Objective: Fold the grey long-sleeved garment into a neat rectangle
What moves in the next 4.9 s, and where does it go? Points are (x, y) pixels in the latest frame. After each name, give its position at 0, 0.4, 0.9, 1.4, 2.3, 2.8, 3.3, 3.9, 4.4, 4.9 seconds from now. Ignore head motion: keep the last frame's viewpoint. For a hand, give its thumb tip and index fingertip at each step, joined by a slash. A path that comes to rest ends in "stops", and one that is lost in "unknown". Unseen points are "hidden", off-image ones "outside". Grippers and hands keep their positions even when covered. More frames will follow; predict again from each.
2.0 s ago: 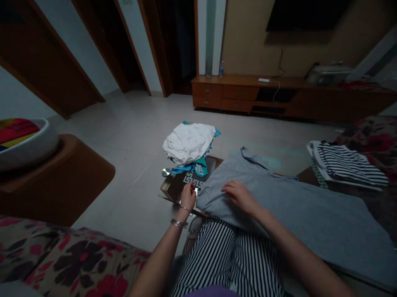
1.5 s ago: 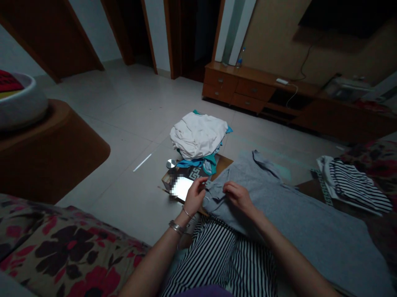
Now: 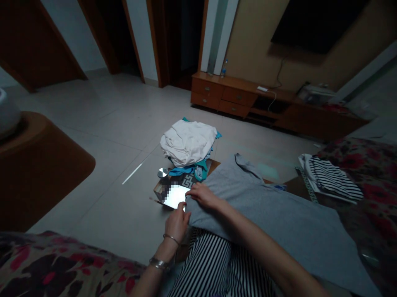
grey long-sleeved garment: (276, 219) (278, 224) (259, 218) (258, 213) (255, 213) (270, 218) (283, 219) (285, 223) (278, 222) (282, 224)
left hand: (188, 211)/(186, 204) (194, 196)/(195, 191) (193, 197)/(198, 191) (197, 196)/(196, 195) (194, 192)/(194, 194) (227, 176)/(227, 160) (263, 168)/(267, 170) (247, 198)/(256, 203) (239, 211)/(248, 215) (242, 215)/(252, 220)
right hand: (191, 197)/(186, 195) (220, 174)/(216, 172) (238, 156)/(234, 152) (248, 159)/(245, 159) (243, 152)/(246, 153) (263, 150)/(261, 147) (266, 180)/(261, 173) (282, 197)/(275, 189) (267, 200)/(267, 199) (276, 201)/(275, 194)

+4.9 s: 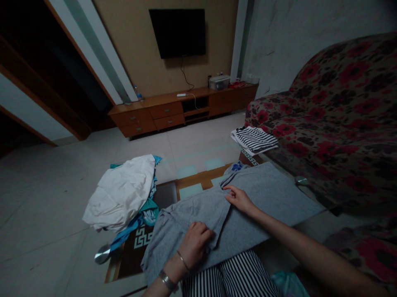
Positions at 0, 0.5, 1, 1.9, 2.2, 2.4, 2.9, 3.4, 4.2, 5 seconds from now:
grey long-sleeved garment: (239, 218) (238, 218) (237, 219) (233, 201) (232, 202) (232, 203) (233, 205) (225, 206) (236, 209) (231, 212)
left hand: (203, 240)/(214, 238) (205, 243)/(213, 243) (202, 235)/(209, 230) (177, 163)/(175, 165) (177, 161)/(175, 165) (176, 170)/(173, 172) (169, 186)/(167, 180) (180, 204)/(180, 194) (165, 210)/(170, 203) (158, 205)/(162, 201)
right hand: (227, 197)/(224, 190) (230, 200)/(226, 191) (226, 197)/(224, 191) (201, 168)/(202, 168) (201, 166)/(202, 166) (202, 166)/(202, 166) (197, 165)/(198, 163) (176, 168)/(176, 166) (188, 222)/(187, 224) (200, 192)/(197, 184)

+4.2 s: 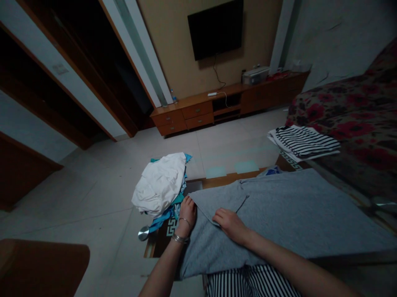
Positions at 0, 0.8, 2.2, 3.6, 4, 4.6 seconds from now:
grey long-sleeved garment: (273, 221) (265, 223) (283, 203) (335, 231) (268, 239) (241, 242)
left hand: (194, 205)/(199, 199) (188, 198)/(191, 196) (290, 168)/(285, 164) (315, 131)/(311, 137) (240, 168)/(244, 166) unknown
right hand: (217, 222)/(215, 224) (229, 193)/(226, 185) (366, 223)/(373, 220) outside (263, 291)/(252, 275) outside/(190, 290)

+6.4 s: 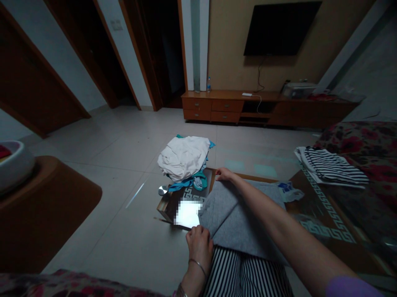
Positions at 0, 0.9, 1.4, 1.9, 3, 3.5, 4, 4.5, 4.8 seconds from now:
grey long-sleeved garment: (242, 216) (240, 218) (236, 214) (236, 211) (234, 214) (235, 212) (243, 214) (278, 177) (313, 126)
left hand: (209, 241)/(211, 239) (218, 242)/(213, 253) (201, 235)/(202, 240) (209, 226)/(212, 215) (219, 188)/(214, 178) (265, 197)/(278, 200) (275, 178)/(272, 178) (271, 128)/(269, 127) (282, 103)/(283, 103)
right hand: (216, 180)/(216, 177) (214, 170)/(214, 172) (207, 172)/(208, 173) (214, 173)/(214, 165) (267, 202)/(268, 194) (274, 241)/(279, 232) (288, 235)/(285, 234) (327, 163)/(323, 162) (372, 124)/(359, 118)

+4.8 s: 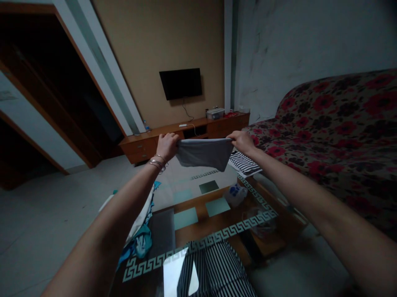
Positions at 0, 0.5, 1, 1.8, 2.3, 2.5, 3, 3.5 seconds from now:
grey long-sleeved garment: (205, 153) (220, 211) (220, 212) (222, 214) (223, 215) (222, 215) (232, 214) (274, 209)
left hand: (177, 146)/(179, 145) (201, 243)/(206, 242) (198, 254)/(208, 246) (206, 258)/(210, 261) (201, 256)/(204, 257) (200, 247)/(198, 240) (226, 253)/(223, 239) (282, 253)/(274, 233)
right hand: (232, 142)/(226, 140) (258, 230)/(249, 227) (255, 223)/(258, 219) (261, 230)/(263, 233) (263, 232)/(265, 229) (251, 220)/(258, 220) (266, 214)/(268, 212) (312, 209)/(315, 209)

